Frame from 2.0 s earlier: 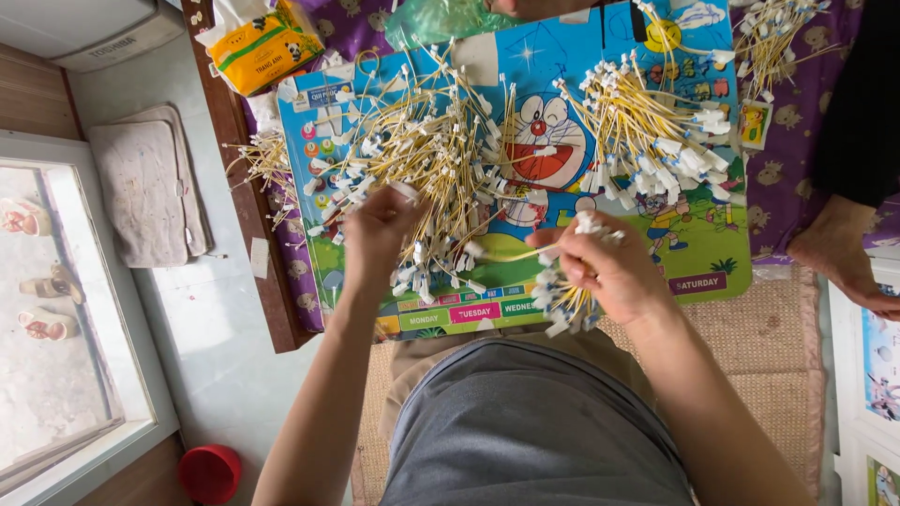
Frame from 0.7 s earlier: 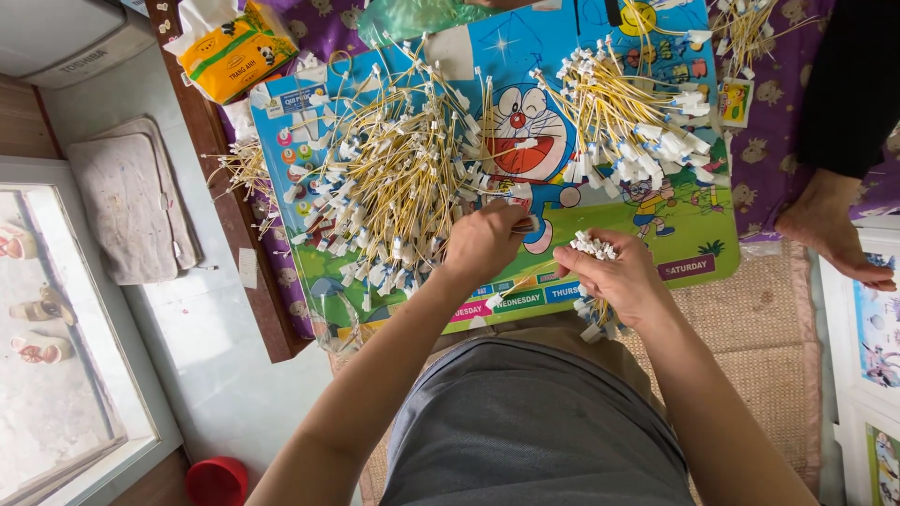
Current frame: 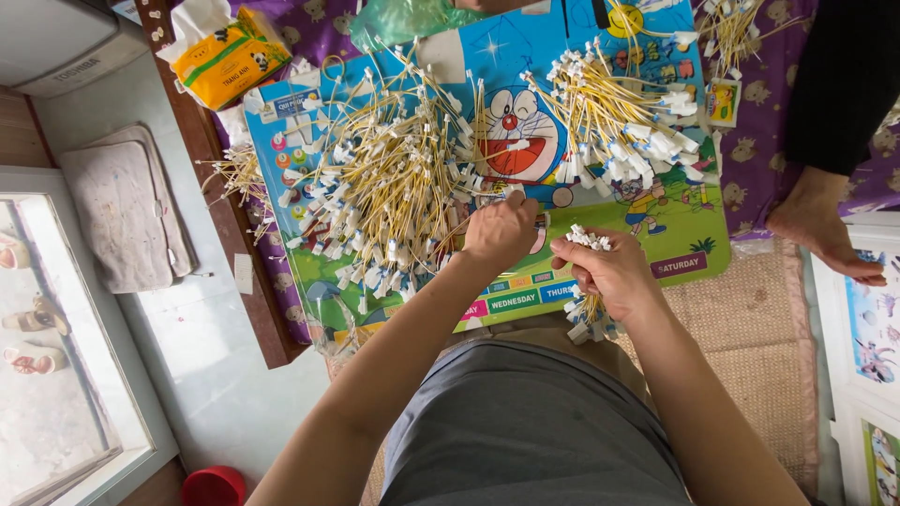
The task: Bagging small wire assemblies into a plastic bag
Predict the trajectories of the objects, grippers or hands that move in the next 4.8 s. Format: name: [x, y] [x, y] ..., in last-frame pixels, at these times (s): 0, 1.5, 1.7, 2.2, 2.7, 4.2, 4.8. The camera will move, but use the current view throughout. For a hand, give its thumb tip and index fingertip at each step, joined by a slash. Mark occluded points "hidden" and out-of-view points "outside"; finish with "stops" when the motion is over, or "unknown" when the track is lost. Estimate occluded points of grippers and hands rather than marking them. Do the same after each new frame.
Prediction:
small bundle of yellow wires with white connectors: [589, 285] [557, 271] [553, 272] [554, 270] [594, 260] [635, 257] [651, 244]
white connector with multicoloured wires: [515, 197] [498, 236] [495, 235] [501, 245] hidden [524, 227] [516, 196]
left hand: [527, 227]/[526, 224] [503, 239]/[511, 225] [499, 237]/[510, 224] [512, 246]/[521, 228] [437, 274]/[445, 277] [526, 227]/[527, 224] [524, 210]/[516, 215]
right hand: [554, 245]/[558, 249] [522, 230]/[518, 238] [519, 230]/[517, 238] [517, 246]/[515, 247] [598, 197]/[601, 209] [622, 219]/[625, 215] [639, 196]/[635, 185]

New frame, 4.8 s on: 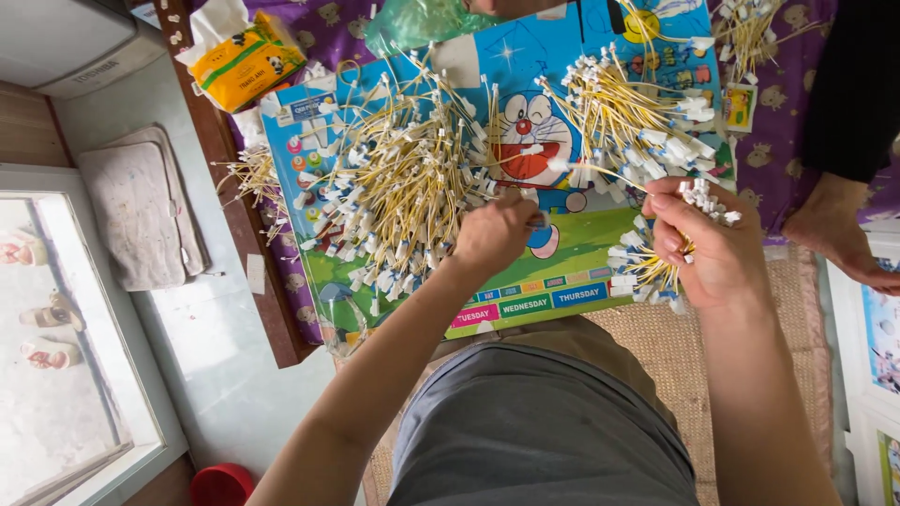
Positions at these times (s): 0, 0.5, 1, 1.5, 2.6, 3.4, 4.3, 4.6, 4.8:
small bundle of yellow wires with white connectors: [668, 250] [658, 250] [678, 249] [601, 279] [597, 286] [578, 293] [575, 286] [692, 190] [663, 123]
white connector with multicoloured wires: [529, 200] [524, 202] [523, 201] [575, 243] [528, 255] [528, 271] [535, 255] [501, 245] [497, 247]
left hand: [537, 214]/[529, 219] [528, 219]/[525, 216] [522, 233]/[531, 226] [579, 249]/[570, 224] [534, 263]/[545, 249] [536, 256]/[550, 245] [535, 262]/[543, 239] [506, 253]/[518, 238] [501, 256]/[511, 243]
right hand: [656, 201]/[652, 191] [633, 204]/[629, 199] [658, 208]/[651, 197] [594, 243]/[580, 236] [569, 259]/[558, 249] [554, 250]/[543, 251] [566, 244]/[560, 243] [662, 146]/[669, 156] [637, 85]/[640, 74]

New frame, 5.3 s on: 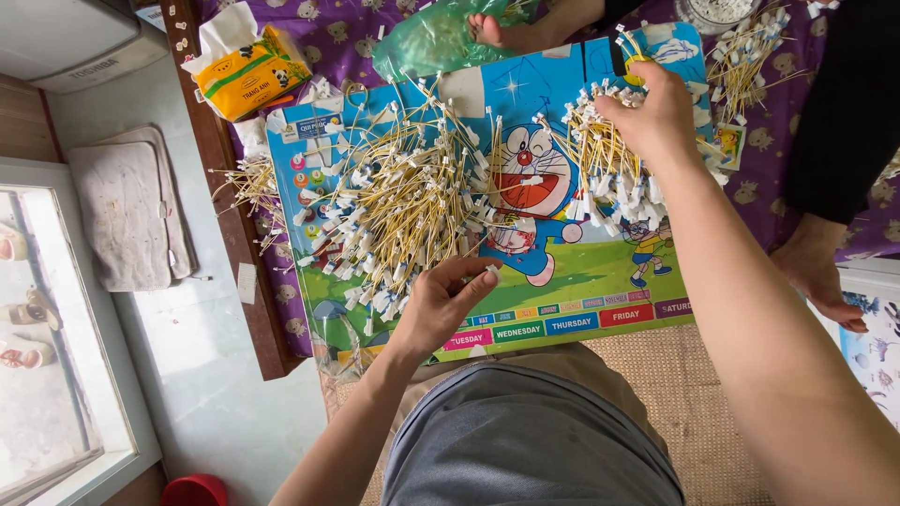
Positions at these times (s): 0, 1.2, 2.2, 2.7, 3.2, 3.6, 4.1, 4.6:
large bundle of yellow wires with white connectors: [612, 162] [645, 142] [624, 112] [645, 140] [763, 110] [849, 190] [841, 249] [708, 273]
green plastic bag: [439, 42] [439, 42] [449, 34] outside outside outside [728, 55] [661, 100]
white connector with multicoloured wires: [488, 271] [479, 255] outside outside hidden hidden hidden hidden
left hand: [495, 279]/[504, 268] [483, 259]/[488, 254] [452, 74]/[456, 71] outside unknown
right hand: [600, 99]/[635, 64] [603, 169]/[636, 83] [598, 160]/[668, 78] [600, 157]/[649, 93] [713, 140]/[760, 84] [786, 219]/[813, 191] [806, 234]/[795, 216] [673, 271]/[700, 230]

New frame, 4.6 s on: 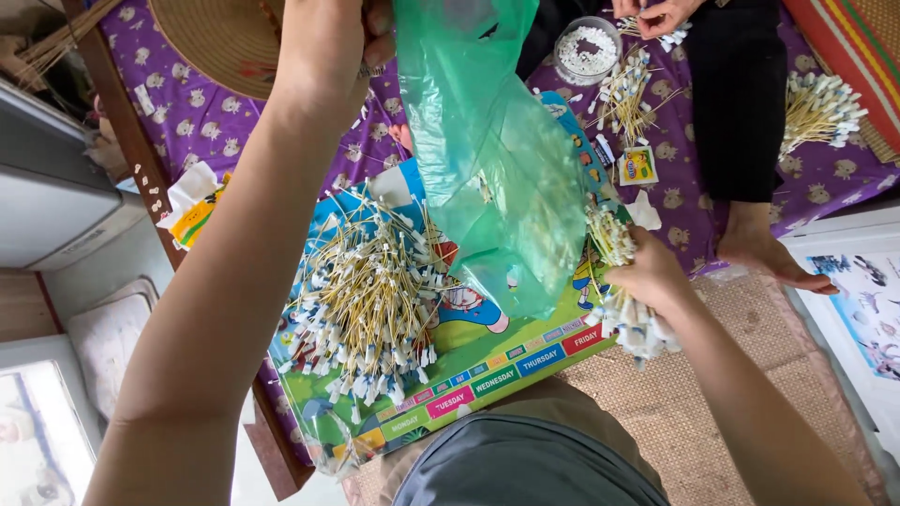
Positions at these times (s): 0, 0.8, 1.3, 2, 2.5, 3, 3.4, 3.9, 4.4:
large bundle of yellow wires with white connectors: [626, 281] [616, 280] [664, 244] [559, 195] [562, 181] [540, 195] [521, 173] [522, 159] [522, 159]
green plastic bag: [499, 169] [462, 187] [452, 183] [444, 127] [448, 127] [482, 139] [487, 147] [539, 135] [525, 152]
white connector with multicoloured wires: hidden [414, 165] [367, 174] [336, 147] [356, 108] [422, 194] [336, 96] hidden hidden
left hand: outside [412, 163]/[426, 149] [364, 183]/[360, 140] [348, 166]/[332, 173] [385, 149]/[429, 109] [440, 223]/[467, 213] [373, 127]/[367, 90] [490, 239]/[473, 234] [561, 210]/[559, 186]
right hand: [607, 286]/[619, 244] [587, 267]/[600, 250] [673, 197]/[658, 102] [512, 186]/[507, 192] [520, 182]/[517, 158] [482, 181]/[500, 159] [501, 144]/[500, 100] [539, 236]/[567, 189] [554, 346]/[534, 343]

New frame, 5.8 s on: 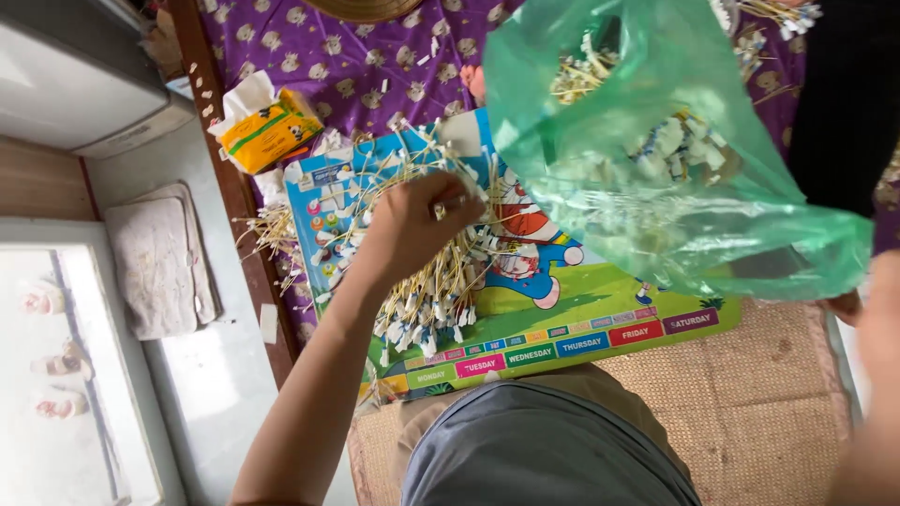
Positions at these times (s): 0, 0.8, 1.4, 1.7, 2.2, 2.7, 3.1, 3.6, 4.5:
large bundle of yellow wires with white connectors: hidden [601, 126] [646, 117] [637, 119] stops
green plastic bag: hidden [648, 155] [684, 152] [673, 180] stops
white connector with multicoloured wires: [464, 194] [456, 251] [503, 260] [486, 267] [484, 263] [462, 260] [461, 282] [523, 266] [552, 308]
single yellow wire with white connectors: hidden hidden hidden hidden [487, 234] [493, 251] [489, 272] [536, 318] [565, 318]
left hand: [475, 203]/[465, 200] [466, 260]/[468, 260] [504, 271]/[502, 263] [492, 277]/[489, 270] [497, 270]/[496, 284] [467, 264]/[469, 281] [480, 286]/[473, 314] [517, 287]/[523, 282] [561, 316]/[556, 306]

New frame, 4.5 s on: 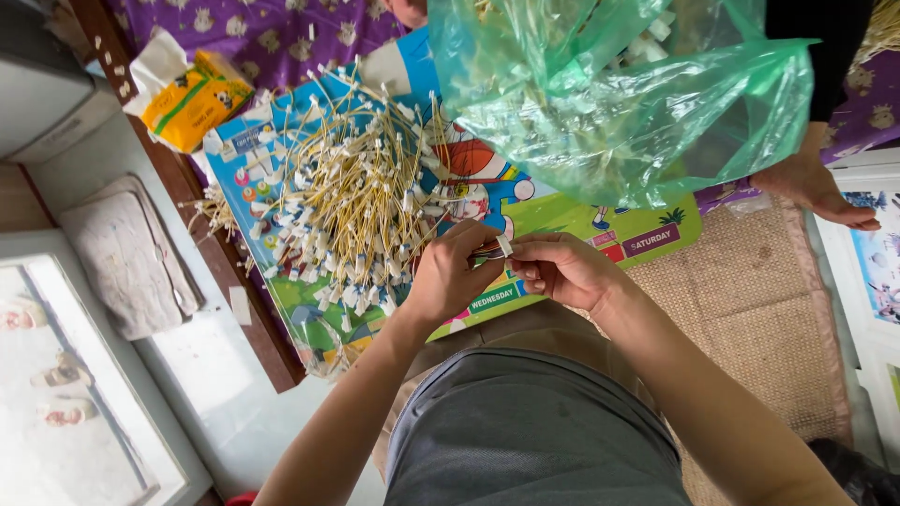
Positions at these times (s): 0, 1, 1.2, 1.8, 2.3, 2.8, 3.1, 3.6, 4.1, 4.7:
white connector with multicoloured wires: [496, 249] [452, 294] [433, 325] [447, 351] [494, 313] [470, 289] [463, 302] [483, 309] [476, 261] hidden
single yellow wire with white connectors: [517, 257] hidden hidden hidden hidden [495, 290] [489, 296] [497, 307] [496, 242] [497, 246]
single yellow wire with white connectors: hidden hidden hidden hidden hidden hidden hidden hidden [451, 203] [443, 240]
Doraemon cartoon lap table: [450, 176] [450, 176] [443, 176] [461, 190] [445, 189] stops
left hand: [507, 255]/[501, 245] [471, 311]/[457, 297] [450, 338]/[438, 333] [459, 359]/[450, 356] [508, 319]/[505, 295] [477, 296]/[485, 274] [478, 300]/[483, 286] [487, 308]/[490, 289] [489, 275]/[476, 254] [462, 271]/[458, 261]
right hand: [516, 251]/[506, 251] [500, 284]/[500, 287] [542, 261]/[538, 274] [556, 266]/[548, 272] [528, 302]/[518, 309] [496, 282]/[494, 281] [492, 290]/[489, 290] [492, 304]/[490, 302] [470, 204]/[469, 194] [469, 224]/[470, 221]

